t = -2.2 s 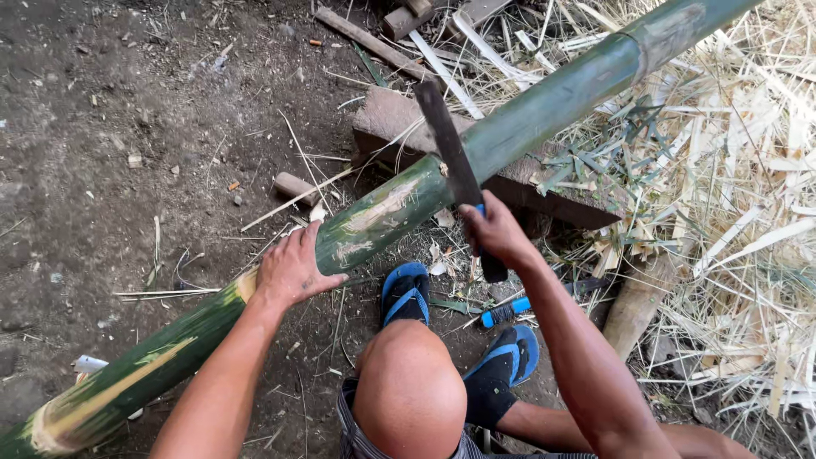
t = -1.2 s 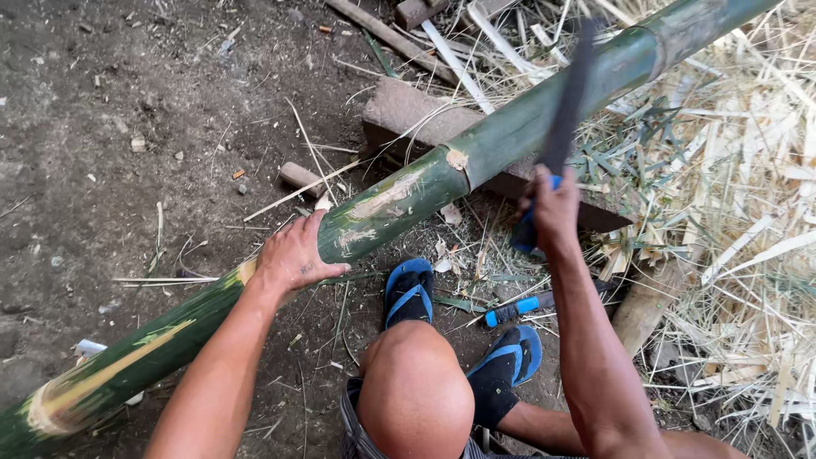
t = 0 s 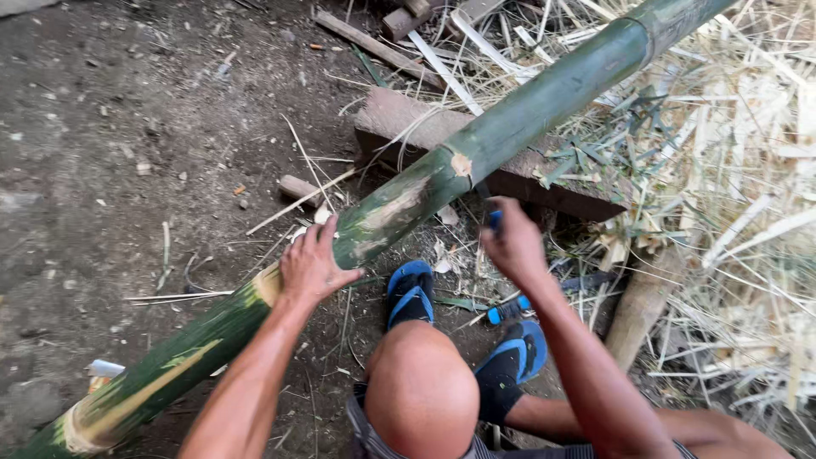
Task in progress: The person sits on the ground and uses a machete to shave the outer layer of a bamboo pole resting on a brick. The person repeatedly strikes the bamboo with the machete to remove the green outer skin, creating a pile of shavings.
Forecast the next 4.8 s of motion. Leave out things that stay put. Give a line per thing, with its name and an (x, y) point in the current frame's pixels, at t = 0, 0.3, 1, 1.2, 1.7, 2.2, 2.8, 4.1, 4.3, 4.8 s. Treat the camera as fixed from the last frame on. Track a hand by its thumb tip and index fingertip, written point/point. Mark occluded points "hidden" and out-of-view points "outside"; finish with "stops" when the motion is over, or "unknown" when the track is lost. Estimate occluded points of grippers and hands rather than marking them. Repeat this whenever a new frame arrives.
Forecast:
machete with blue handle: (486, 198) (572, 185) (459, 240) (464, 212) (582, 184) (493, 195) (511, 198) (491, 208) (535, 180) (466, 228)
green bamboo pole: (403, 204) (426, 205) (418, 196) (419, 189) (425, 194) (423, 197) (428, 197) (420, 211) (421, 207) (425, 206)
left hand: (360, 275)/(329, 207) (384, 277)/(359, 210) (373, 266)/(348, 205) (372, 265)/(351, 206) (375, 267)/(354, 209) (379, 268)/(358, 212) (384, 269)/(359, 211) (390, 276)/(355, 214) stops
right hand: (485, 232)/(495, 207) (580, 250)/(605, 235) (498, 251)/(523, 249) (496, 243)/(519, 247) (569, 206)/(571, 229) (500, 247)/(518, 250) (523, 234)/(544, 240) (507, 249)/(533, 251) (532, 232)/(550, 240) (505, 258)/(534, 257)

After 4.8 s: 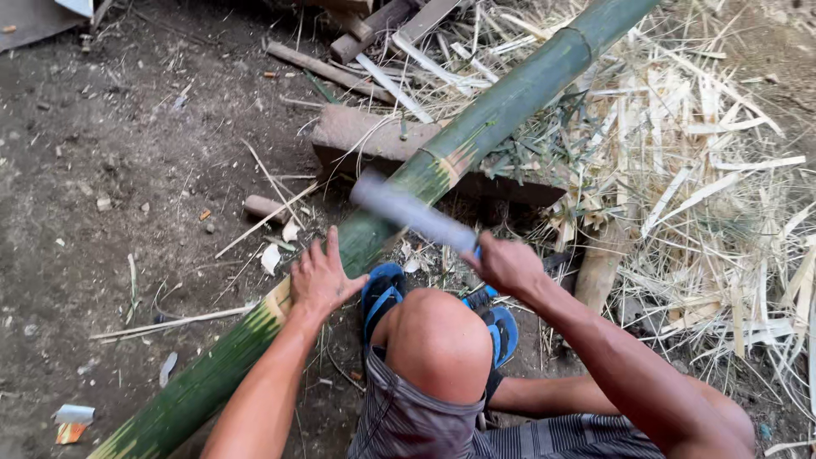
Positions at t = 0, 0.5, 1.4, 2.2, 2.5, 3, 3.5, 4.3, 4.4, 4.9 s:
machete with blue handle: (431, 224) (492, 169) (417, 246) (448, 202) (443, 211) (467, 176) (509, 169) (442, 232) (501, 168) (456, 213)
right hand: (471, 247)/(498, 244) (492, 219)/(513, 225) (464, 252)/(486, 243) (472, 241)/(497, 242) (480, 232)/(502, 231) (477, 225)/(497, 227) (520, 209)/(539, 219) (485, 250)/(509, 245) (505, 213)/(527, 221) (494, 236)/(519, 234)

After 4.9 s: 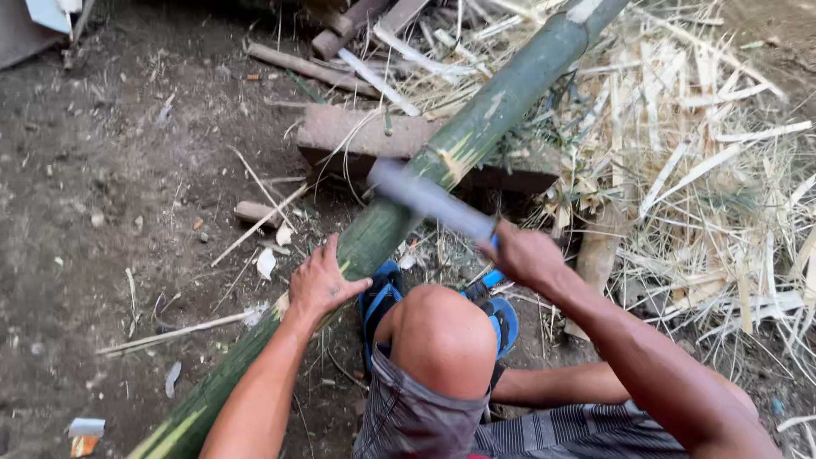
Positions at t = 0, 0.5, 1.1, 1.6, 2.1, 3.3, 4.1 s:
machete with blue handle: (449, 210) (512, 152) (440, 151) (474, 179) (458, 176) (455, 172) (531, 150)
left hand: (369, 285)/(331, 231) (372, 290)/(334, 238) (352, 279)/(332, 221) (344, 280)/(321, 227) (356, 275)/(327, 223) stops
right hand: (487, 232)/(513, 229) (498, 197)/(522, 204) (408, 200)/(425, 201) (498, 225)/(517, 213) (475, 224)/(499, 222) (484, 209)/(507, 207) (523, 191)/(537, 208)

